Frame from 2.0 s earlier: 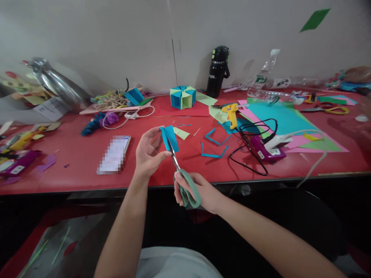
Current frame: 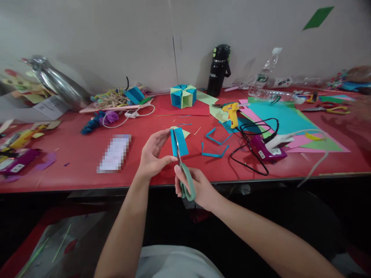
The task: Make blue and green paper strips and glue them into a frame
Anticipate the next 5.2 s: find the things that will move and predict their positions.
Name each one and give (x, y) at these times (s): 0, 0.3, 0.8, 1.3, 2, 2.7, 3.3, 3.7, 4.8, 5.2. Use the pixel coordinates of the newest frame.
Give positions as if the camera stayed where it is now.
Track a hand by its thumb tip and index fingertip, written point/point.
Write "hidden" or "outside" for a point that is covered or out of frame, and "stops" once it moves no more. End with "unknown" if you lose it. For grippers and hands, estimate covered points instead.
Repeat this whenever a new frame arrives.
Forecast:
green-handled scissors: (182, 168) (183, 166) (188, 149) (194, 120) stops
folded blue paper strip: (174, 144) (173, 143) (149, 138) (161, 143) (172, 146) (188, 152) (183, 164) (182, 157) (179, 163) (177, 166)
flat blue paper offcut: (182, 142) (174, 147) stops
left hand: (178, 163)/(168, 133) (177, 161)/(167, 132) (143, 151)/(150, 129) (143, 139)/(168, 142) (159, 141)/(177, 147) (174, 146)/(186, 147) (176, 161)/(189, 153) (183, 162)/(182, 151) (174, 163)/(174, 161) (173, 167)/(177, 169)
right hand: (173, 165)/(177, 189) (175, 164)/(178, 185) (182, 156)/(195, 162) (198, 122)/(199, 121) (176, 149)/(176, 150) (191, 152)/(187, 157) (185, 171)/(189, 171) (184, 164)/(189, 166) (188, 161)/(184, 167) (182, 164)/(180, 171)

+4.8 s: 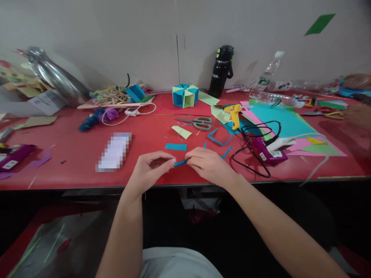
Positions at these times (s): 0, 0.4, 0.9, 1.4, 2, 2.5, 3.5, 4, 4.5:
yellow hot glue gun: (234, 113) (234, 113) (234, 113) (234, 113) (234, 113) (234, 113) (243, 95) (203, 154) (204, 152)
left hand: (176, 162)/(177, 161) (174, 167)/(179, 169) (174, 167)/(173, 170) (173, 168)/(174, 169) (179, 178)/(185, 154) (178, 179)/(182, 153) (182, 179)/(180, 150) (183, 179)/(179, 149) (183, 179)/(177, 146)
right hand: (190, 161)/(187, 167) (184, 164)/(181, 170) (186, 166)/(182, 170) (190, 170)/(176, 164) (179, 179)/(176, 172) (183, 174)/(178, 168) (236, 107)/(235, 103) (204, 164)/(203, 162) (203, 162)/(201, 158)

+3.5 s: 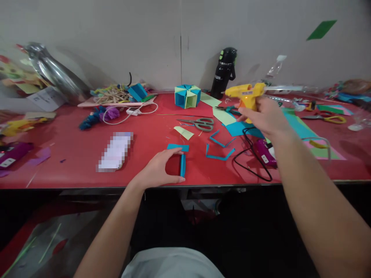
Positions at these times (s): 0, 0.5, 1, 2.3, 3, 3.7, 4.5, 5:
yellow hot glue gun: (246, 97) (206, 155) (206, 153) (206, 155) (206, 159) (208, 165) (209, 169) (264, 100)
right hand: (239, 109)/(238, 105) (207, 165)/(206, 163) (206, 163)/(203, 159) (206, 165)/(204, 163) (208, 170)/(209, 171) (209, 175)/(206, 172) (214, 178)/(213, 177) (252, 115)/(251, 114)

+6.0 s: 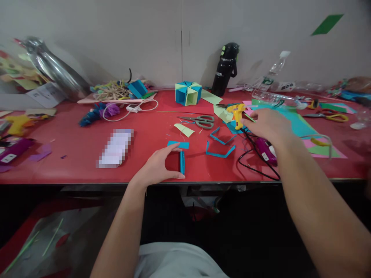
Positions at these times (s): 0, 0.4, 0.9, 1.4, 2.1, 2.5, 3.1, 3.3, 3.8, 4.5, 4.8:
folded blue paper strip: (182, 163) (183, 162) (183, 163) (183, 163) (174, 161) (179, 160) (183, 161) (184, 164) (189, 172) (194, 166) (191, 165)
left hand: (184, 177)/(180, 144) (185, 178)/(183, 144) (185, 176)/(183, 146) (184, 177)/(184, 147) (174, 178)/(171, 135) (171, 176)/(178, 136) (172, 180)/(180, 137) (176, 187)/(179, 138) (188, 193)/(186, 142) (195, 185)/(190, 137) (193, 184)/(186, 135)
right hand: (243, 120)/(250, 124) (195, 170)/(183, 167) (190, 167)/(180, 166) (192, 167)/(177, 165) (186, 161)/(183, 165) (188, 164)/(186, 169) (189, 163)/(195, 171) (191, 165)/(199, 172) (194, 170)/(197, 174) (200, 167)/(199, 169) (197, 166)/(196, 168)

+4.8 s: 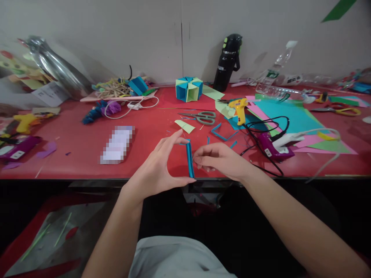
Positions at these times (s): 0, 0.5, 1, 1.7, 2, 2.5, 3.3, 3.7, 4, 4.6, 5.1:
folded blue paper strip: (190, 161) (189, 160) (191, 159) (196, 156) (195, 157) (194, 155) (190, 162) (189, 162) (189, 164) (194, 164) (197, 173)
left hand: (192, 180)/(185, 130) (193, 180)/(185, 129) (196, 180)/(186, 129) (201, 181)/(185, 130) (200, 179)/(184, 131) (199, 175)/(187, 135) (190, 156)/(186, 144) (190, 153)/(188, 146) (183, 146)/(187, 148) (182, 150)/(187, 146) (190, 160)/(192, 151)
right hand: (196, 162)/(195, 164) (194, 161)/(195, 164) (191, 161)/(193, 164) (193, 154)/(200, 162) (191, 156)/(200, 163) (190, 158)/(197, 161) (189, 167)/(195, 168) (188, 168)/(194, 169) (186, 170)/(195, 170) (191, 166)/(202, 169) (196, 173)/(197, 180)

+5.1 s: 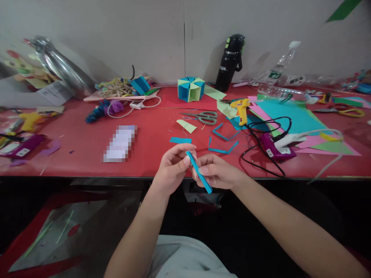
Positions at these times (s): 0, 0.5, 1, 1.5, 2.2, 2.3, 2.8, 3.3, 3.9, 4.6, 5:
folded blue paper strip: (199, 171) (199, 168) (198, 166) (191, 159) (185, 155) (185, 154) (180, 157) (181, 161) (182, 164) (186, 162) hidden
left hand: (192, 159)/(194, 150) (189, 154)/(192, 148) (190, 151)/(192, 157) (182, 148)/(186, 154) (175, 146)/(179, 149) (174, 146)/(177, 148) (168, 156)/(169, 158) (179, 158)/(175, 166) (175, 161)/(178, 163) (186, 189)/(189, 167) (186, 189)/(188, 163)
right hand: (198, 172)/(198, 179) (199, 168)/(199, 176) (197, 163)/(196, 174) (193, 156)/(197, 173) (193, 156)/(197, 173) (194, 152)/(195, 170) (187, 161)/(190, 164) (187, 164)/(187, 168) (188, 164)/(187, 168) (194, 181)/(187, 164) (192, 184)/(187, 163)

